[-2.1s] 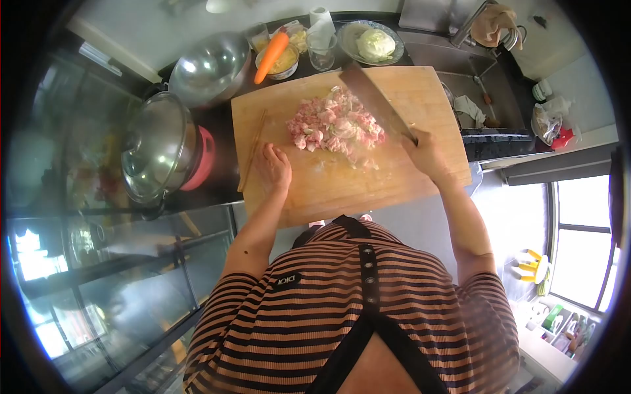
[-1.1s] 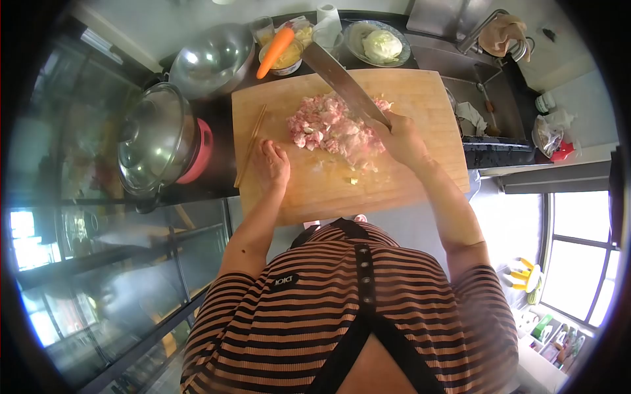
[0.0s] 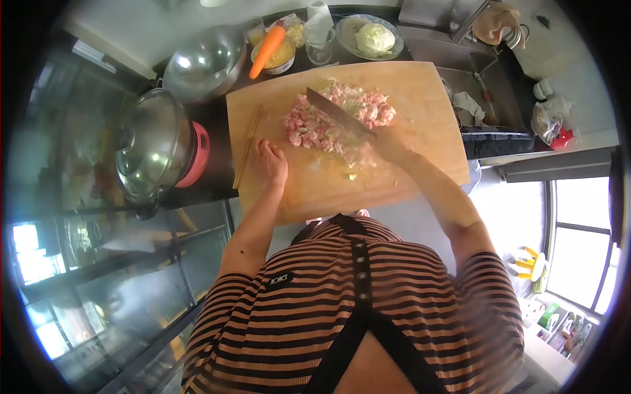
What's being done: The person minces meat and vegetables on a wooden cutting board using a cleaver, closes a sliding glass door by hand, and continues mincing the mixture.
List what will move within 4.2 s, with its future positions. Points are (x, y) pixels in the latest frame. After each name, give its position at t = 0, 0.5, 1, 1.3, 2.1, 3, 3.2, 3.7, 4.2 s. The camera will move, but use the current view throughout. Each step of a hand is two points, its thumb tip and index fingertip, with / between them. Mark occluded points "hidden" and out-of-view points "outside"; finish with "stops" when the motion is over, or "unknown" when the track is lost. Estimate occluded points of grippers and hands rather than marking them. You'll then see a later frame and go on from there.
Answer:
steel cleaver with black handle: (342, 115) (347, 90) (426, 122) (429, 170) (354, 104) (361, 82) (352, 111) stops
left hand: (273, 148)/(267, 143) (274, 147)/(267, 142) (274, 147)/(269, 141) (275, 146)/(269, 141) (274, 146)/(269, 142) (274, 146)/(268, 142) (273, 145)/(267, 140) (283, 147)/(275, 142) (250, 173)/(239, 167)
right hand: (365, 137)/(369, 140) (373, 120)/(378, 124) (428, 150)/(427, 163) (424, 187)/(418, 199) (377, 136)/(384, 142) (382, 117)/(385, 122) (371, 135)/(375, 138) (370, 138)/(371, 133) (368, 133)/(375, 141)

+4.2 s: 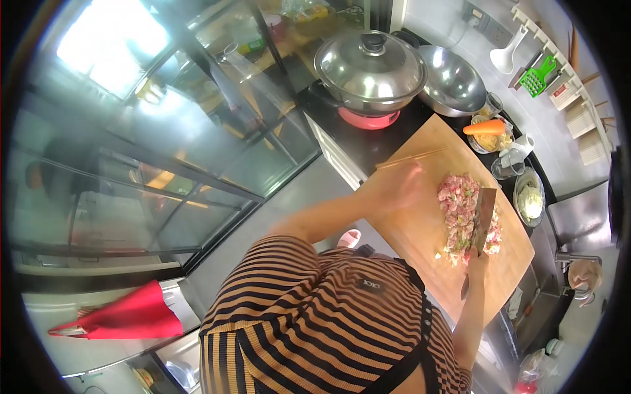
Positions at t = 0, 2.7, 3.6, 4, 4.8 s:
steel cleaver with black handle: (483, 223) hidden hidden hidden (418, 194)
black-framed sliding glass door: (123, 212) (123, 212) (81, 210) (94, 213) (122, 175)
left hand: (415, 180)/(417, 168) (110, 232)/(119, 224) (83, 258)/(87, 253) (82, 258)/(89, 255) (159, 254)/(165, 255)
right hand: (473, 246)/(469, 254) (460, 242)/(462, 247) (308, 196)/(317, 203) (292, 184)/(300, 190) (397, 219)/(395, 226)

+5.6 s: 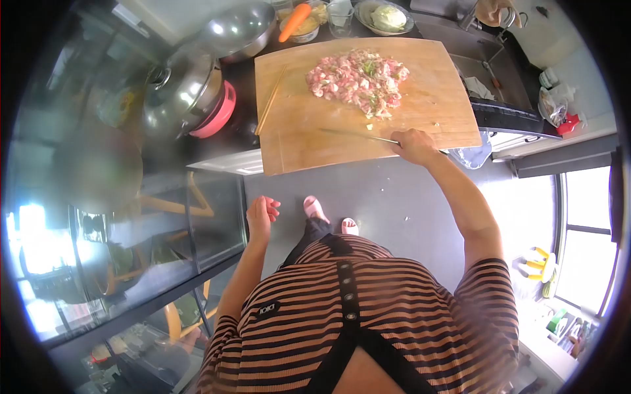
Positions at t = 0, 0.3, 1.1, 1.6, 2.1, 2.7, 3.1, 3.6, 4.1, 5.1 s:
steel cleaver with black handle: (367, 137) (359, 114) (368, 55) (369, 43) (371, 58) (371, 45) (373, 61) (373, 68) (397, 68) (390, 77)
left hand: (261, 196)/(271, 201) (266, 139)/(275, 146) (306, 101)/(302, 107) (306, 101)/(301, 107) (305, 102)/(301, 107) (306, 101)/(302, 106) (306, 101)/(302, 107) (306, 100)/(301, 105) (306, 101)/(302, 108) (368, 88)/(362, 101)
right hand: (393, 146)/(396, 143) (387, 120)/(391, 117) (395, 69)/(400, 73) (390, 72)/(392, 76) (390, 80)/(395, 86) (389, 74)/(395, 80) (391, 82)/(396, 90) (392, 82)/(396, 90) (404, 91)/(405, 100) (442, 106)/(440, 102)

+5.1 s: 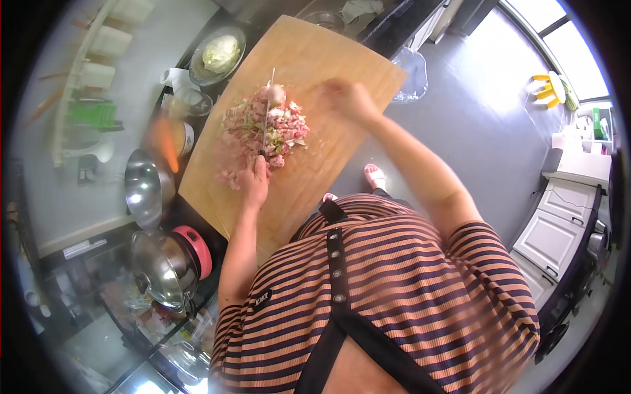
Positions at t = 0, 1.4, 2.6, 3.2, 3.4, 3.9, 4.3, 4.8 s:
steel cleaver with black handle: (266, 120) (249, 112) (248, 128) (257, 140) (293, 165) (235, 133) (260, 124) (257, 121)
left hand: (259, 156)/(268, 165) (244, 159)/(260, 174) (241, 161)/(254, 180) (248, 198)/(259, 210) (273, 205)/(272, 213) (229, 172)/(240, 190) (251, 162)/(262, 176) (246, 162)/(256, 177)
right hand: (333, 94)/(328, 89) (344, 103)/(346, 99) (300, 164)/(296, 160) (319, 117)/(316, 114) (333, 118)/(330, 115) stops

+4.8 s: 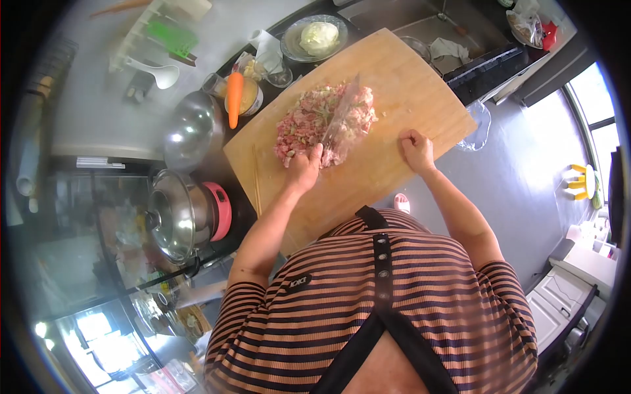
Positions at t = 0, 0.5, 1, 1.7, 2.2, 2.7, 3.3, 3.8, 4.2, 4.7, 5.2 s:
steel cleaver with black handle: (341, 113) (335, 95) (340, 108) (332, 98) (334, 128) (344, 106) (418, 117) (422, 112) (419, 111) (415, 112) (420, 112)
left hand: (317, 146)/(318, 164) (307, 145)/(313, 163) (315, 152)/(318, 169) (311, 152)/(314, 168) (315, 156)/(313, 163) (323, 162)/(326, 168) (312, 66)/(310, 70) (316, 61)/(309, 69) (312, 68)/(306, 72) (308, 67)/(305, 67) (315, 71)/(307, 69)
right hand: (406, 140)/(403, 139) (406, 140)/(403, 139) (406, 140)/(402, 139) (406, 139)/(403, 139) (407, 139)/(403, 139) (350, 153)/(347, 151) (421, 153)/(417, 153) (432, 152)/(429, 157) (430, 151)/(427, 153) (437, 147)/(434, 147) (436, 150)/(432, 146)

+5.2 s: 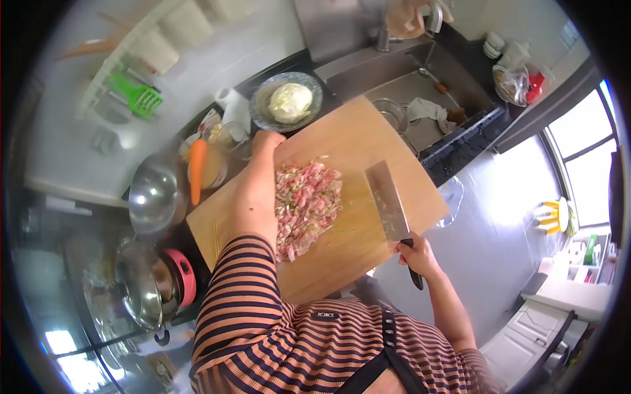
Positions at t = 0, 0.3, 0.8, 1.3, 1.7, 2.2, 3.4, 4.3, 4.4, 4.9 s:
steel cleaver with black handle: (389, 204) (391, 203) (393, 205) (395, 204) (397, 205) (396, 206) (297, 158) (289, 208) (296, 218) (270, 198)
pile of minced meat and vegetables: (306, 206) (306, 206) (306, 206) (306, 206) (306, 206) (306, 206) (287, 212) (286, 226) (285, 226) (267, 247)
left hand: (284, 140)/(276, 136) (279, 137)/(271, 135) (278, 139)/(274, 144) (276, 148)/(271, 149) (274, 143)/(267, 144) (270, 144)/(267, 145) (225, 264)/(225, 265) stops
right hand: (402, 246)/(399, 240) (400, 246)/(399, 236) (400, 248)/(399, 238) (398, 248)/(398, 239) (400, 248)/(399, 236) (403, 245)/(401, 242) (332, 168)/(338, 170) (331, 197)/(327, 192) (340, 207)/(336, 202) (314, 233)/(326, 230)

